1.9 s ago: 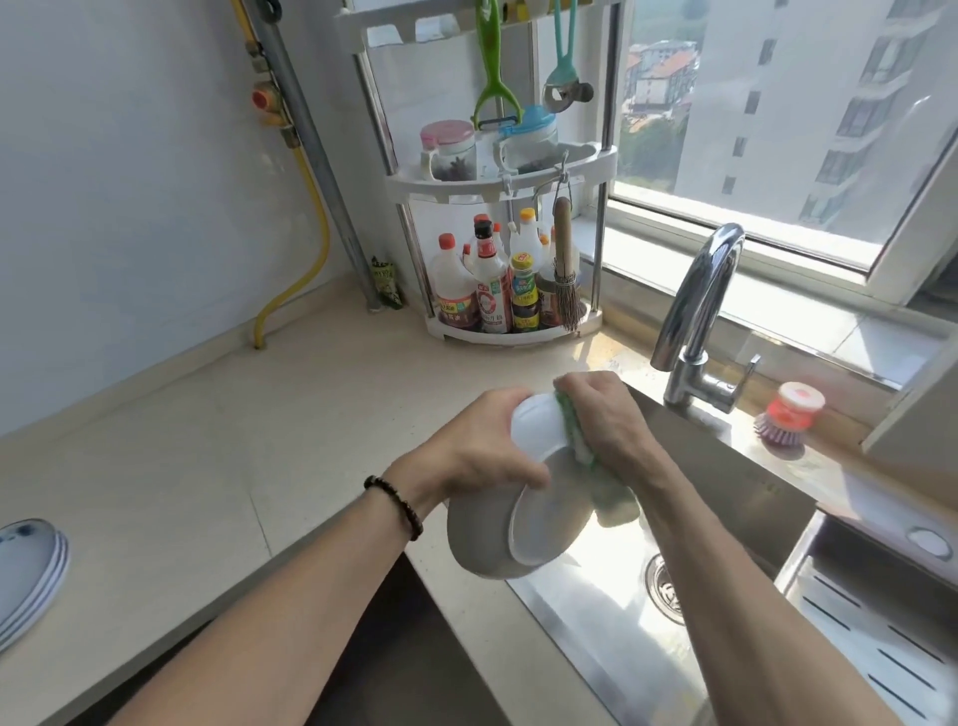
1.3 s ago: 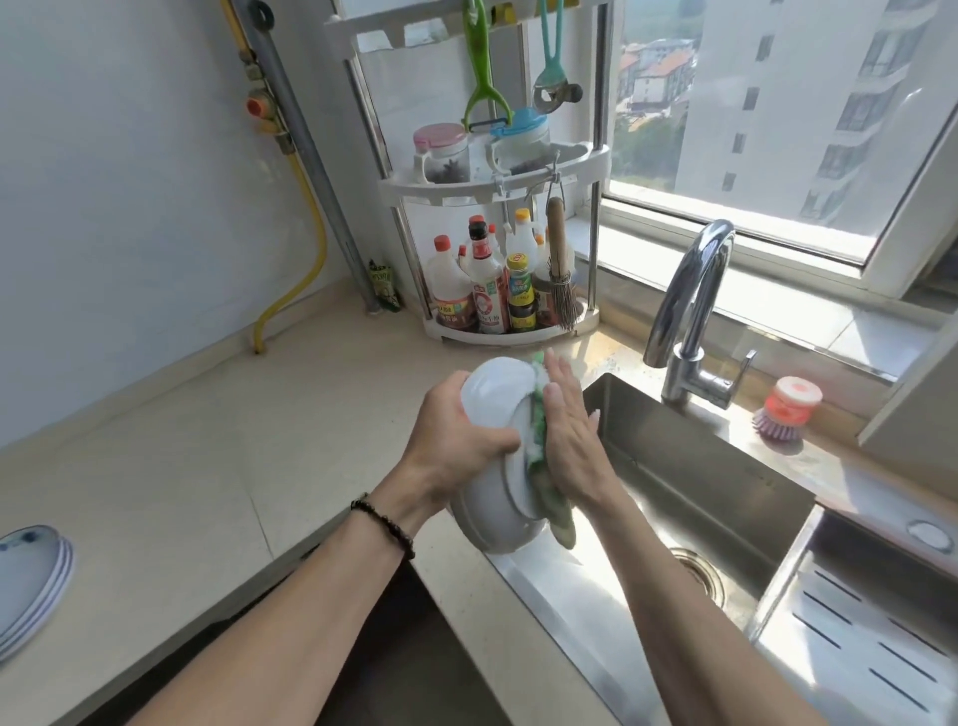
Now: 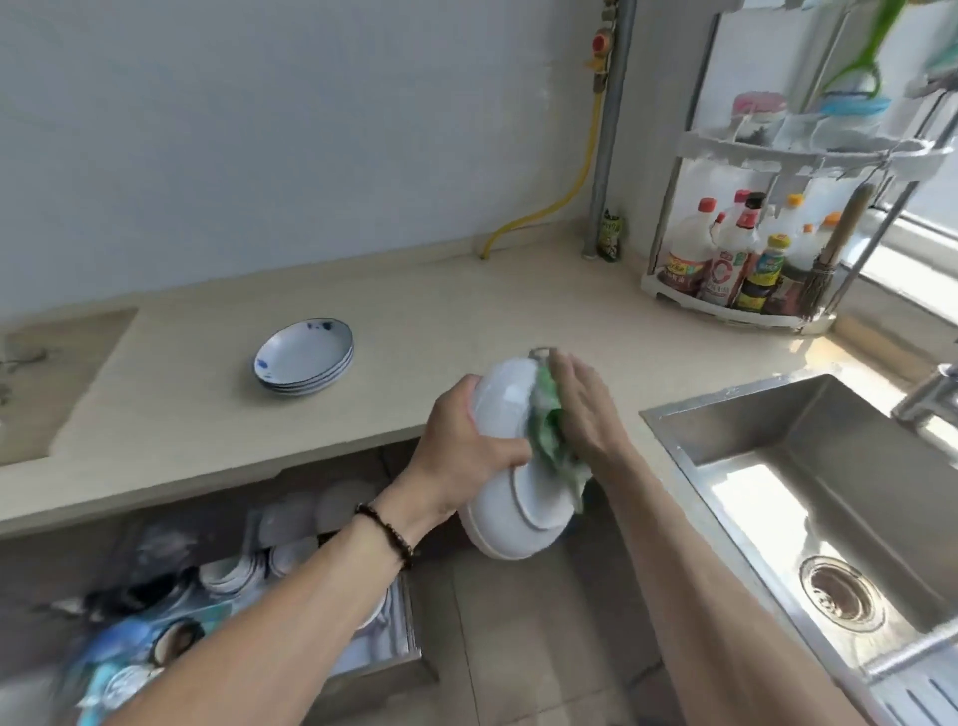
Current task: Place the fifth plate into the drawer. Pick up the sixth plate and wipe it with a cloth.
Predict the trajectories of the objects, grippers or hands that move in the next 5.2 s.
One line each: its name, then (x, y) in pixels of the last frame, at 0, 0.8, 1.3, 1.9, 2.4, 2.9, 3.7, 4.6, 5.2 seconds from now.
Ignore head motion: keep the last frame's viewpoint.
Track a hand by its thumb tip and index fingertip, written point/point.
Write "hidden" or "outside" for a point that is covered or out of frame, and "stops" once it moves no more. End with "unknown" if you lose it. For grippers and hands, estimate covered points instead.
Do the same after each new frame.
white plate with red flowers: (516, 458) (269, 575) (241, 622) (263, 642) (276, 642) (281, 641) (283, 630) stops
green and white cloth: (557, 434) (339, 586) (293, 648) (312, 683) (316, 685) (326, 679) (293, 660) (341, 402) (370, 375)
left hand: (531, 450)/(513, 405) (244, 612)/(267, 582) (205, 654)/(204, 648) (227, 673)/(225, 655) (245, 675)/(242, 653) (257, 663)/(251, 660) (232, 613)/(233, 613) (240, 376)/(230, 377) (283, 388)/(268, 381)
right hand: (551, 340)/(525, 370) (322, 555)/(321, 557) (279, 617)/(284, 624) (304, 644)/(319, 638) (311, 653)/(328, 649) (309, 645)/(330, 642) (283, 591)/(297, 598) (323, 347)/(337, 373) (341, 355)/(361, 347)

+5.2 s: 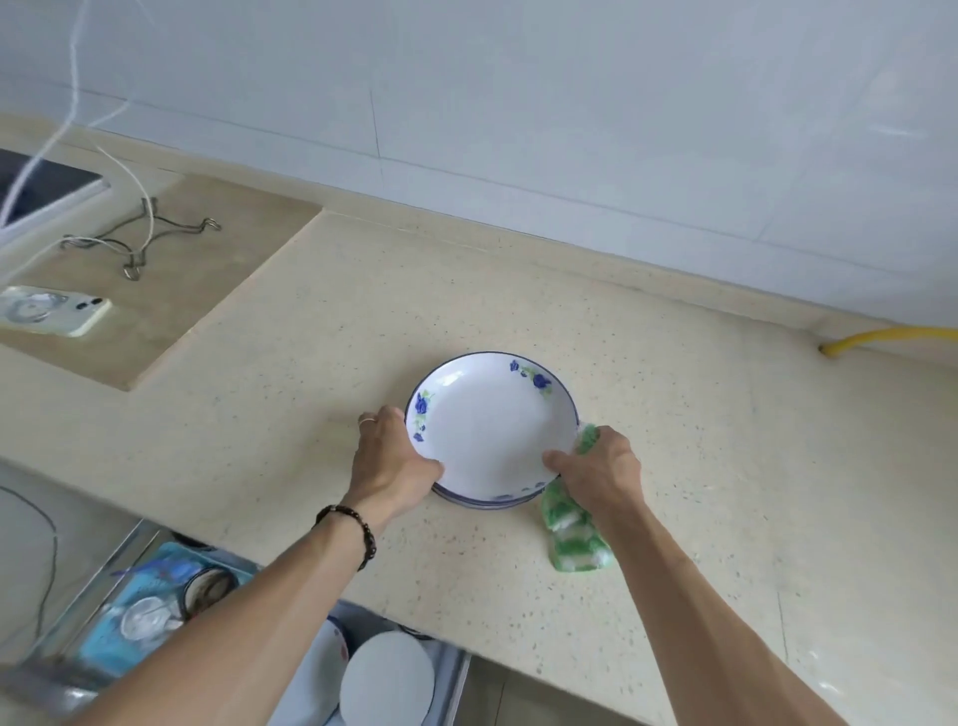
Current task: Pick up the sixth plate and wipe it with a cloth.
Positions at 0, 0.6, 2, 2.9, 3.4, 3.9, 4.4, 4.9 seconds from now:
white plate with blue flowers: (493, 427) (565, 428) hidden hidden hidden hidden hidden hidden
green and white cloth: (575, 516) (659, 554) hidden hidden hidden hidden hidden hidden
left hand: (435, 469)/(419, 439) (489, 467)/(473, 414) unknown
right hand: (544, 453)/(579, 449) (647, 482)/(657, 483) unknown

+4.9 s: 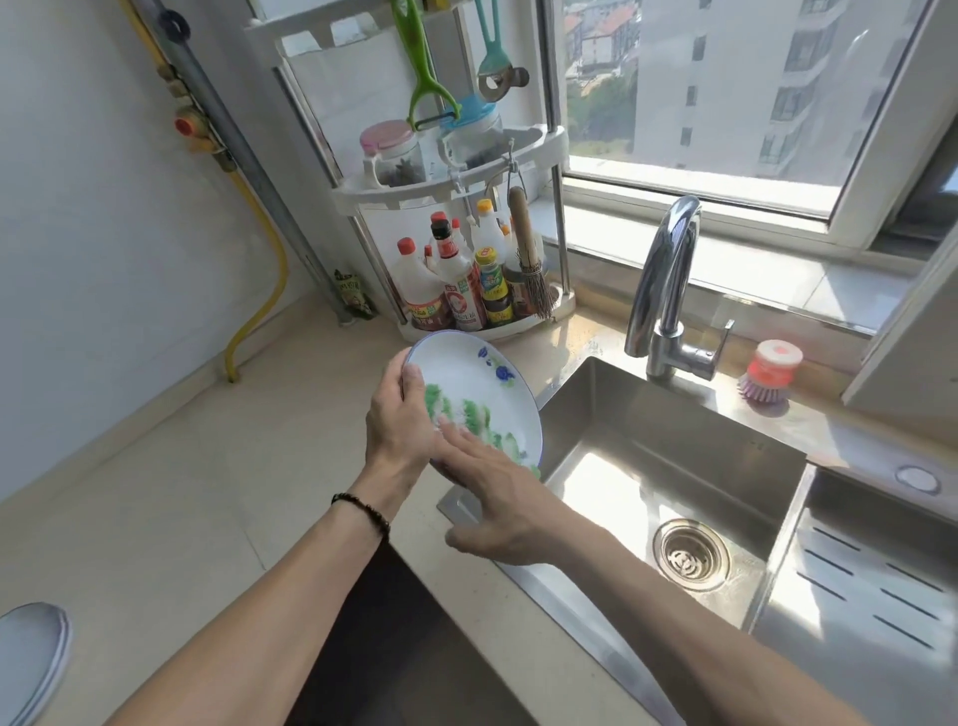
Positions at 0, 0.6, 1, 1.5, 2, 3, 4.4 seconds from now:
white plate with blue flowers: (473, 412) (459, 416) (461, 425) (465, 428) (442, 392) (428, 396) (412, 399)
green and white cloth: (476, 430) (458, 439) (488, 440) (459, 451) (453, 413) (452, 420) (439, 419)
left hand: (405, 360)/(417, 344) (387, 366)/(398, 351) (391, 371)/(404, 362) (395, 365)/(424, 377) (398, 396)/(385, 373) (356, 359)/(376, 338) (331, 377)/(329, 347)
right hand: (458, 526)/(421, 427) (439, 548)/(419, 440) (481, 527)/(460, 427) (464, 537)/(430, 461) (454, 467)/(425, 433) (457, 511)/(425, 421) (443, 512)/(413, 423)

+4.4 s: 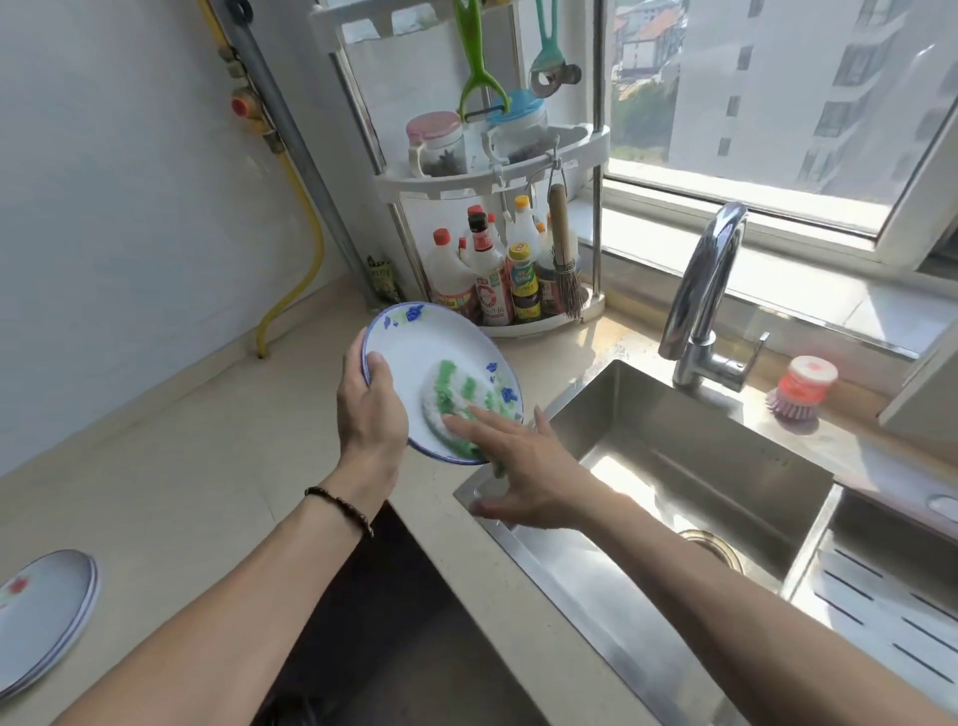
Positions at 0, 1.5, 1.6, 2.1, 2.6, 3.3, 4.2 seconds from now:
white plate with blue flowers: (443, 383) (451, 366) (439, 360) (445, 377) (464, 396) (479, 393) (491, 454)
green and white cloth: (469, 404) (452, 383) (468, 381) (467, 395) (495, 419) (505, 415) (503, 369)
left hand: (368, 355)/(367, 326) (376, 340)/(368, 320) (370, 334)/(367, 307) (373, 343)/(373, 315) (396, 352)/(406, 333) (417, 360)/(433, 356) (513, 433)/(494, 399)
right hand: (466, 495)/(443, 407) (443, 444)/(428, 408) (443, 447)/(442, 386) (472, 416)/(450, 404) (466, 467)/(463, 435) (522, 450)/(496, 432) (514, 351)/(505, 314)

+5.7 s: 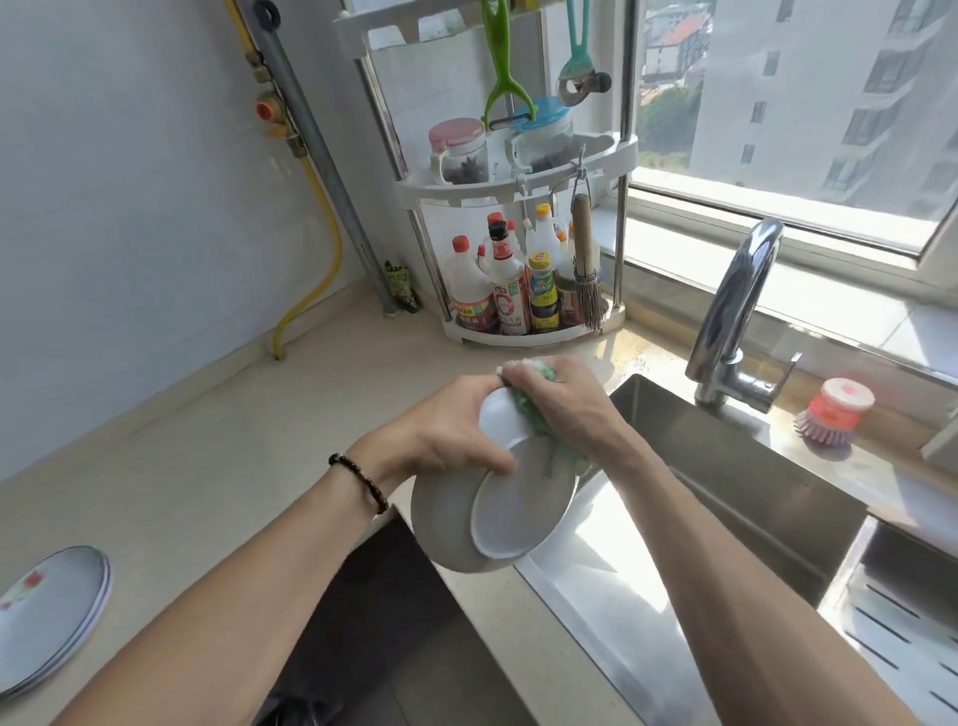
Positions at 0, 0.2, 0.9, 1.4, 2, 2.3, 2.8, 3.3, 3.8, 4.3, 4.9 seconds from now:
white plate with blue flowers: (495, 479) (488, 454) (488, 441) (516, 433) (514, 440) (512, 439) (519, 455) (506, 462) (525, 449) (525, 471) (520, 439)
green and white cloth: (531, 397) (487, 371) (536, 403) (583, 410) (559, 386) (560, 411) (595, 426) (552, 424) (579, 424) (533, 394) (540, 407)
left hand: (510, 471)/(525, 419) (507, 438)/(513, 403) (517, 435)/(502, 387) (533, 448)/(512, 387) (538, 432)/(521, 386) (540, 435)/(522, 387) (543, 458)/(527, 402) (535, 458)/(519, 407) (550, 454)/(529, 403) (549, 460)/(547, 402) (533, 418)/(508, 374)
right hand: (504, 361)/(518, 402) (479, 375)/(474, 354) (541, 338)/(510, 334) (575, 342)/(548, 379) (556, 339)/(528, 359) (571, 345)/(542, 351) (569, 362)/(557, 392) (550, 361)/(525, 376) (577, 359)/(544, 380) (524, 367)/(519, 350) (540, 380)/(539, 332)

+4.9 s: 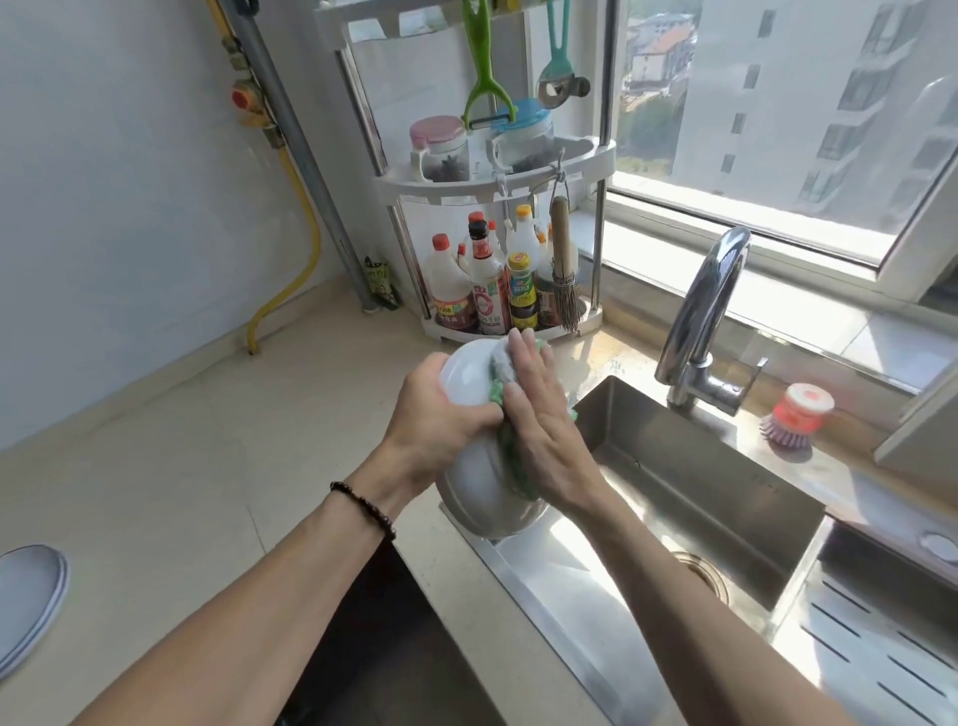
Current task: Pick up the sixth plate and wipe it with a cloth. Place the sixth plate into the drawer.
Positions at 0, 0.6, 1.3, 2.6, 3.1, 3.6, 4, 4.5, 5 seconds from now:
white plate with blue flowers: (491, 439) (462, 440) (363, 431) outside outside outside outside outside outside
green and white cloth: (512, 407) (496, 435) (404, 463) outside outside outside outside outside outside
left hand: (505, 417)/(481, 374) (463, 410)/(439, 378) (361, 409)/(330, 394) outside outside outside outside outside outside
right hand: (512, 380)/(513, 332) (495, 411)/(494, 369) (396, 462)/(418, 414) outside outside outside outside outside outside

